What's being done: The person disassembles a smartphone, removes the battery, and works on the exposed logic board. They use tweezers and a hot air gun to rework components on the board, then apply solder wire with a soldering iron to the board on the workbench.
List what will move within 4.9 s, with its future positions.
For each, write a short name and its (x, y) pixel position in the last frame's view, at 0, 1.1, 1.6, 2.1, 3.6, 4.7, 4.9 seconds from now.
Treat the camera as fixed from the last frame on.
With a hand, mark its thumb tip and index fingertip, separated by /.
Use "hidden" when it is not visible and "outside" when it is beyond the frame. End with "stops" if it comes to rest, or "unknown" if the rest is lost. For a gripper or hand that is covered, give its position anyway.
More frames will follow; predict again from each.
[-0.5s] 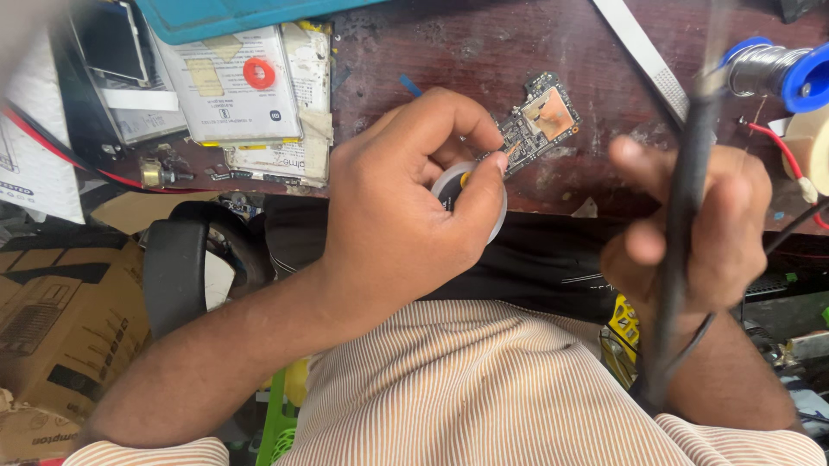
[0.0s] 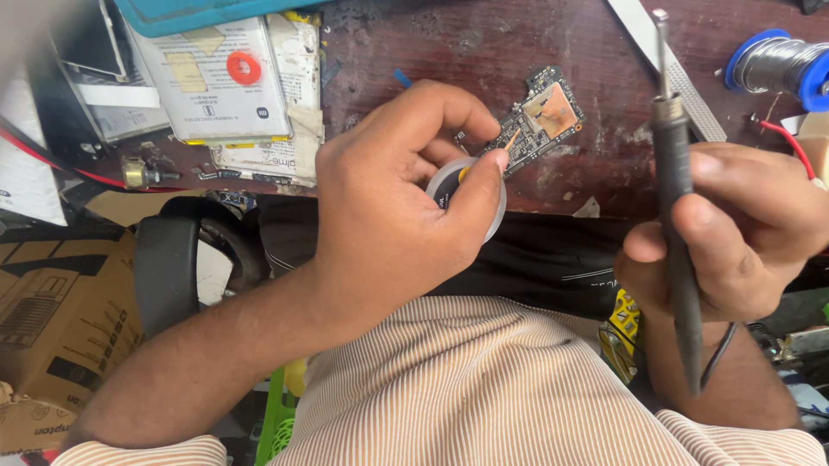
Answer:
black-handled soldering iron: (676, 201) (640, 247) (644, 247) (644, 249) (606, 265) stops
right hand: (635, 227)/(696, 198) (597, 232)/(644, 225) (601, 227)/(648, 220) (600, 222)/(648, 218) (550, 230)/(602, 246) (545, 231)/(594, 248) (545, 233)/(593, 248)

